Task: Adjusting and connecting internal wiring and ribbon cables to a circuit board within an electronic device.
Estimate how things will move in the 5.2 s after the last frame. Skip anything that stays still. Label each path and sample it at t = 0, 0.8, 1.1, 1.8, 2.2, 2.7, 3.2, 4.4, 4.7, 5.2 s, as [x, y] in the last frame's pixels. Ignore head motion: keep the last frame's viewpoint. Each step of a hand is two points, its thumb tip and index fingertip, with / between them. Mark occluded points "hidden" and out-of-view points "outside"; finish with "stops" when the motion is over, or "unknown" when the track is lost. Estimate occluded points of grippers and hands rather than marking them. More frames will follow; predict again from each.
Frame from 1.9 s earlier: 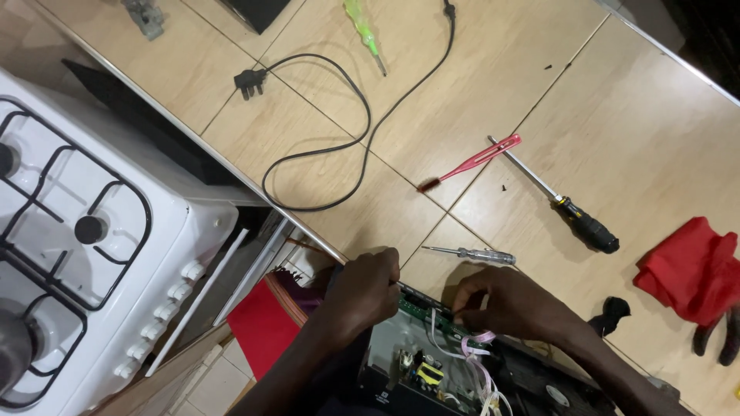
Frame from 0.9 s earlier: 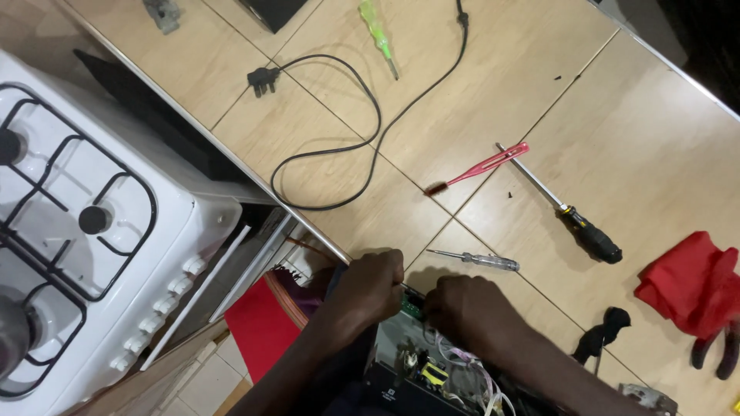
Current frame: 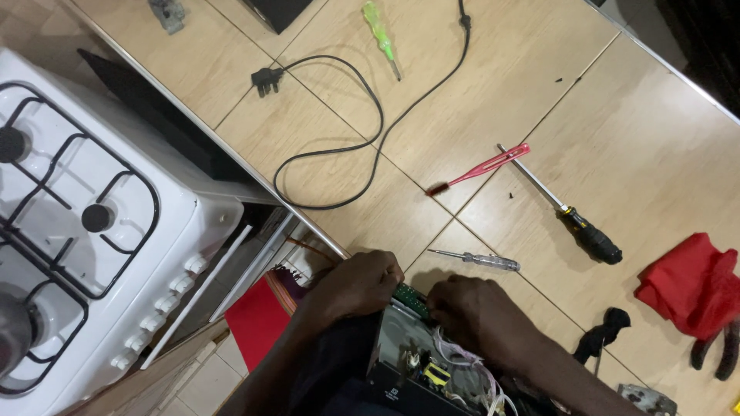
open black DVD player: [465, 377] [477, 373] [483, 371] [483, 374] [482, 373] [478, 374] [479, 374] [473, 372] [470, 369] [468, 367]
narrow green circuit board: [416, 304] [434, 306] [447, 314] [449, 315] [449, 313] [445, 314] [445, 317] [441, 312] stops
left hand: [392, 278]/[399, 286] [425, 290]/[401, 289] [422, 290]/[410, 288] [423, 298]/[416, 297] [424, 298]/[414, 298] [424, 295]/[417, 296] [422, 303]/[423, 281] [422, 295]/[418, 291] [419, 286]/[423, 286] [406, 287]/[407, 274]
right hand: [435, 313]/[441, 315] [446, 306]/[448, 304] [504, 318]/[502, 317] [496, 334]/[499, 335] [504, 322]/[492, 318] [506, 348]/[514, 345] [504, 350]/[499, 353] [488, 344]/[498, 348] [488, 342]/[501, 350] [490, 345]/[508, 350]

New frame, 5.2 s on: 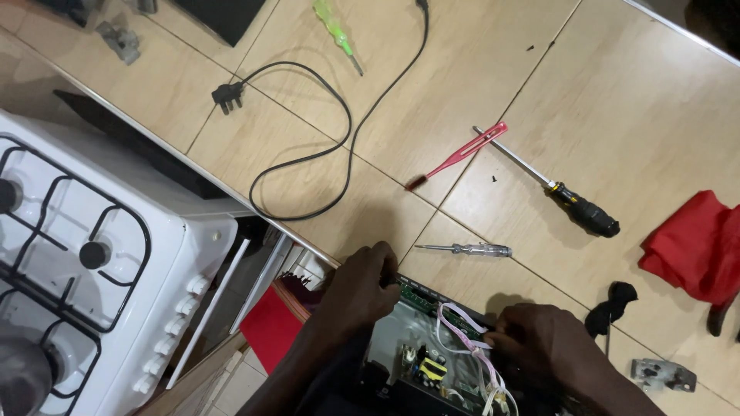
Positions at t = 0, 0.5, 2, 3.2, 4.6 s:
left hand: [391, 291]/[391, 277] [391, 294]/[394, 283] [388, 289]/[395, 278] [410, 297]/[399, 272] [409, 303]/[396, 275]
right hand: [488, 338]/[509, 340] [486, 336]/[508, 343] [486, 334]/[493, 333] [470, 331]/[469, 304] [460, 320]/[460, 313]

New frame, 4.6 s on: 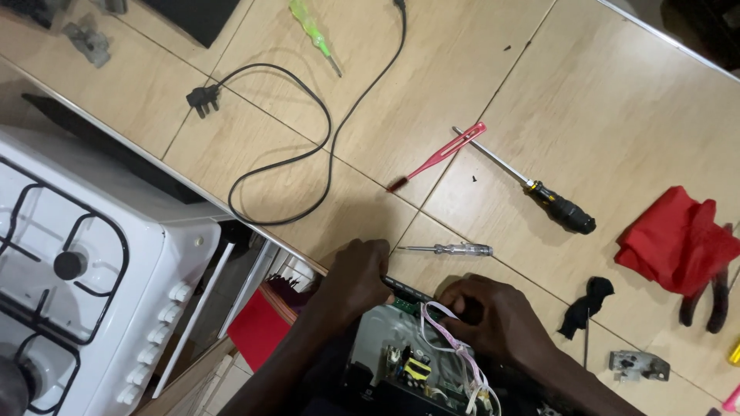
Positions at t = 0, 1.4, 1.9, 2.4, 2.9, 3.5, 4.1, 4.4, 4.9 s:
left hand: [392, 306]/[379, 278] [393, 303]/[378, 278] [392, 301]/[378, 278] [393, 298]/[378, 276] [377, 295]/[379, 278] stops
right hand: [442, 322]/[442, 315] [429, 322]/[432, 316] [430, 314]/[413, 299] [427, 312]/[425, 310] [416, 319]/[410, 305] [415, 323]/[419, 321] [418, 325]/[430, 321] [417, 320]/[426, 320] [426, 313]/[428, 311]

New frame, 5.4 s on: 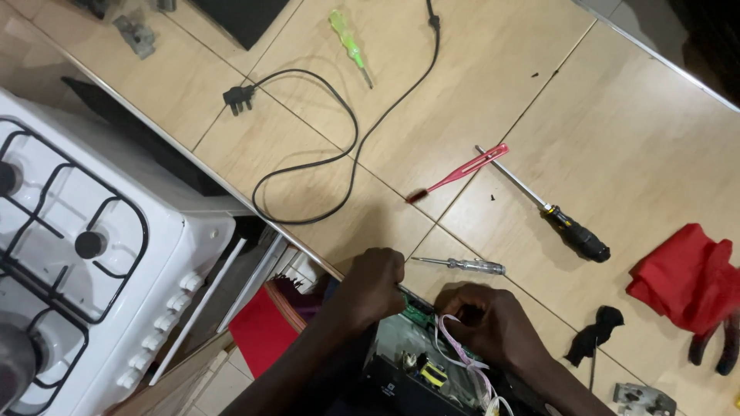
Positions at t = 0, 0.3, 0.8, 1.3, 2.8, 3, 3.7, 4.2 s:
open black DVD player: [460, 371] [459, 371] [465, 375] [480, 386] [448, 360] [453, 360] [457, 369] [459, 366]
black and yellow screwdriver: [552, 213] [552, 213] [552, 213] [552, 213] [577, 238] [604, 284] [578, 295] [573, 290]
narrow green circuit board: [421, 319] [418, 312] [426, 320] [436, 326] [420, 327] [426, 320] stops
left hand: [384, 305]/[385, 277] [388, 305]/[395, 280] [408, 295]/[406, 278] [420, 303]/[410, 276] [394, 302]/[398, 287] [402, 297]/[404, 277] [395, 295]/[402, 298] [399, 296]/[407, 298]
right hand: [443, 323]/[445, 324] [442, 318]/[443, 323] [446, 320]/[443, 320] [551, 386]/[532, 343] [580, 264]/[593, 245] [632, 315]/[613, 303] [600, 323]/[584, 318] [600, 316]/[579, 310]

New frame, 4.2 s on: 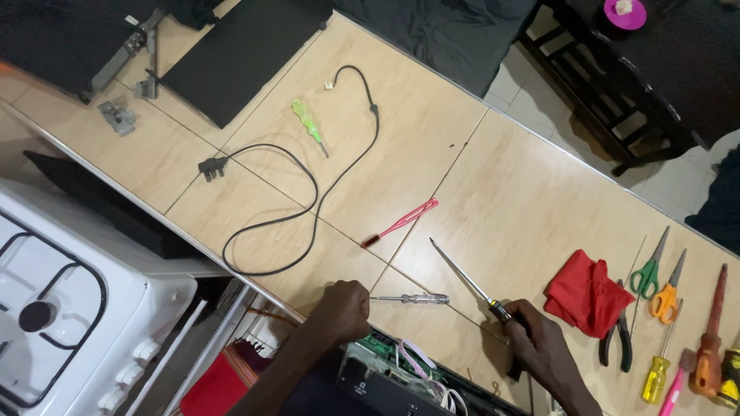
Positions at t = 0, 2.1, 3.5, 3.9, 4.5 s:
open black DVD player: [412, 384] [413, 381] [431, 395] [424, 392] [423, 389]
black and yellow screwdriver: [497, 309] hidden hidden hidden [493, 375]
small black screw: [431, 239] hidden hidden hidden [379, 311]

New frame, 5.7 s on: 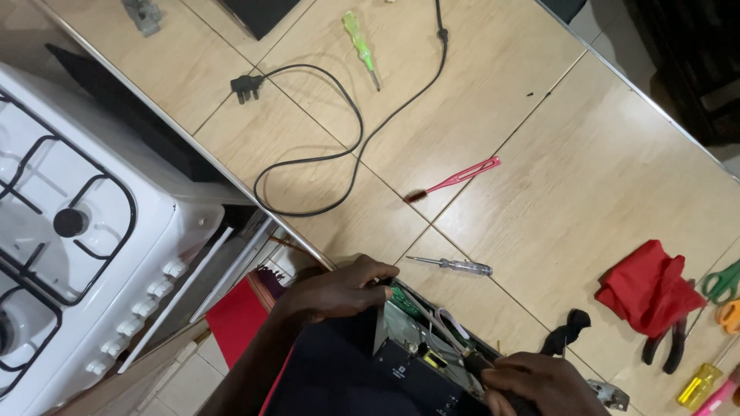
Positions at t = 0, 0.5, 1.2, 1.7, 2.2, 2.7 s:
black and yellow screwdriver: [472, 359] [455, 354] [484, 354] [519, 339] [508, 346] [475, 359]
small black screw: hidden hidden hidden [439, 255] [425, 261] hidden
left hand: [389, 291]/[397, 274] [387, 290]/[397, 272] [393, 299]/[392, 276] [377, 292]/[384, 288] [391, 295]/[382, 288] [394, 296]/[379, 295]
right hand: [489, 388]/[481, 376] [467, 375]/[455, 366] [512, 382]/[502, 365] [552, 368]/[540, 353] [540, 375]/[526, 360] [501, 396]/[485, 373]

